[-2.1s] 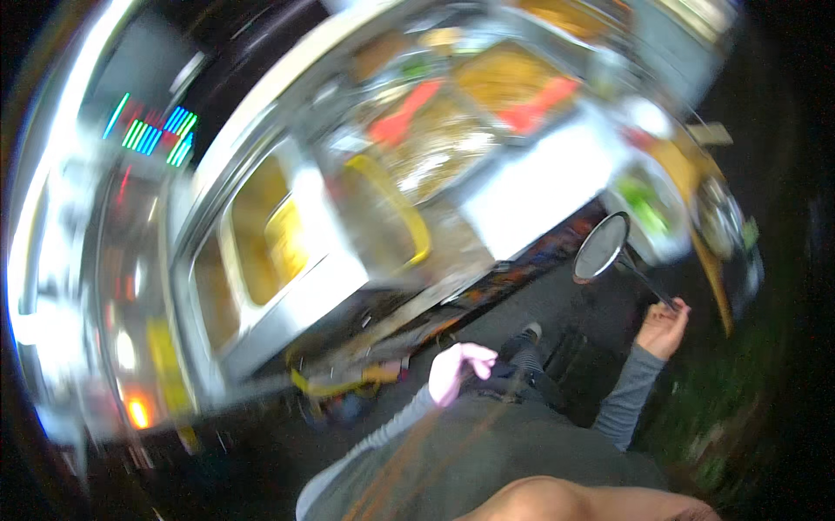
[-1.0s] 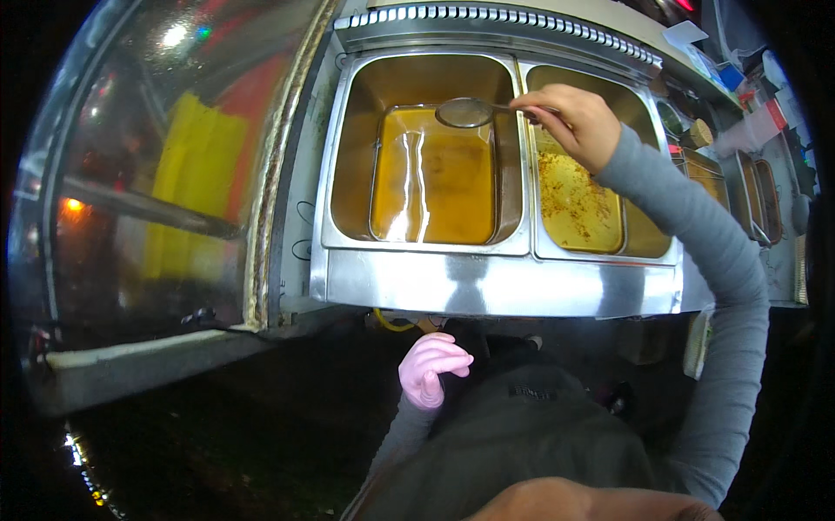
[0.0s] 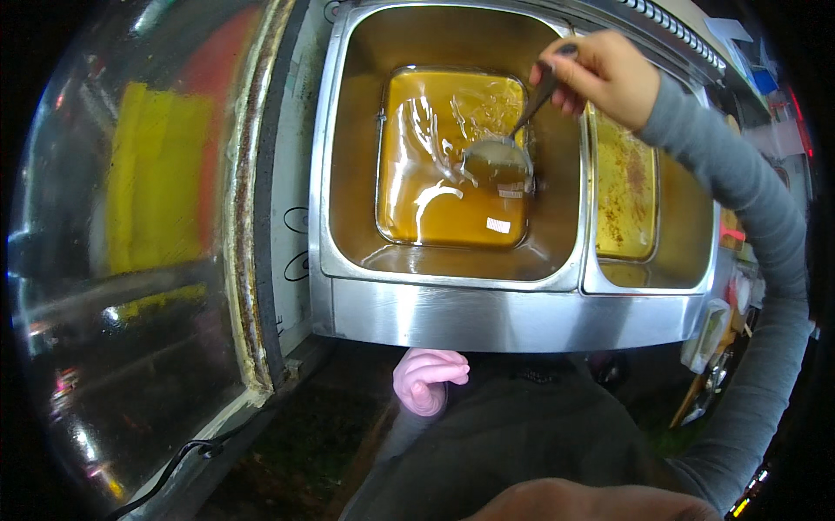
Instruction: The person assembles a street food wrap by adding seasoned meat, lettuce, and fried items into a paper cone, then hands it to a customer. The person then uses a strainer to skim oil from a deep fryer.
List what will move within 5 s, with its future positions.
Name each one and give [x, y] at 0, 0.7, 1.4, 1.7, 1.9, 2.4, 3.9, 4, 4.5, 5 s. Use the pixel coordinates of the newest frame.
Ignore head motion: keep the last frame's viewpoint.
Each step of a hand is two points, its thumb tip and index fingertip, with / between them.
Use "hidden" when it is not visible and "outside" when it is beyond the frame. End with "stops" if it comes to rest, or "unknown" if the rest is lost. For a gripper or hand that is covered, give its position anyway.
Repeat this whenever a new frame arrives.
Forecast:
long-handled metal mesh strainer: [508, 139] [459, 75] [429, 183] [441, 147] [486, 86] [495, 188] [454, 86] [445, 83] [457, 71] [535, 95]
left hand: [415, 389]/[461, 368] [415, 385]/[460, 364] [414, 387]/[460, 369] [412, 390]/[458, 371] [411, 390]/[458, 371] [413, 392]/[458, 376] [421, 385]/[466, 367] [418, 387]/[463, 368] [416, 401]/[462, 373] [425, 408]/[468, 373]
right hand: [542, 62]/[537, 79] outside/[538, 12] [493, 79]/[481, 103] [539, 36]/[519, 59] [567, 2]/[547, 20] [524, 83]/[524, 109] [530, 29]/[511, 38] [527, 30]/[507, 38] [615, 61]/[580, 57] [692, 165]/[663, 141]

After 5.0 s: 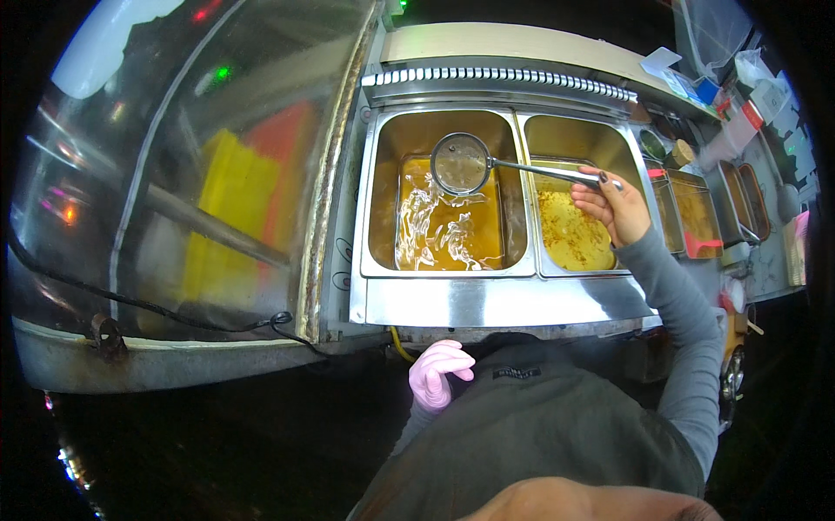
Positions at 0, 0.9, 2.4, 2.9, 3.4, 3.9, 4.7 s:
long-handled metal mesh strainer: [491, 162] [504, 181] [512, 192] [508, 196] [521, 195] [528, 205] [700, 314]
left hand: [433, 376]/[467, 359] [434, 377]/[468, 364] [437, 389]/[475, 374] [436, 393]/[474, 375] [440, 392]/[480, 373] [446, 396]/[484, 379] [588, 359]/[605, 374]
right hand: [603, 174]/[581, 168] [626, 205]/[603, 196] [631, 216]/[609, 207] [628, 218]/[605, 210] [637, 221]/[613, 212] [642, 230]/[619, 221] [700, 400]/[700, 383]

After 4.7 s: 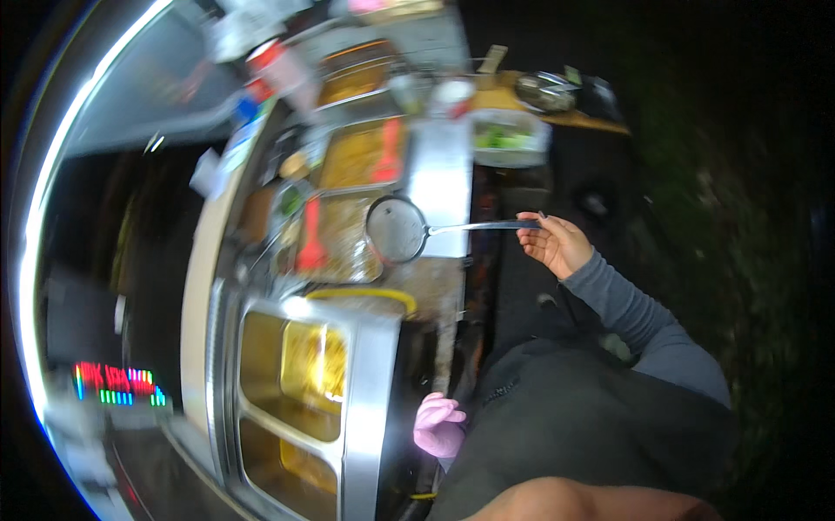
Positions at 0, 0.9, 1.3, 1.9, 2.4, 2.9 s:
long-handled metal mesh strainer: [427, 231] [600, 195] [595, 205] [566, 211] [430, 227] [257, 345]
left hand: [417, 439]/[449, 406] [525, 256]/[549, 269] [531, 246]/[553, 258] [539, 224]/[560, 228] [474, 381]/[483, 344] [420, 463]/[426, 424]
right hand: [544, 216]/[521, 216] [608, 196]/[610, 202] [603, 203]/[602, 206] [622, 209]/[617, 211] [512, 150]/[494, 160] [267, 311]/[260, 317]

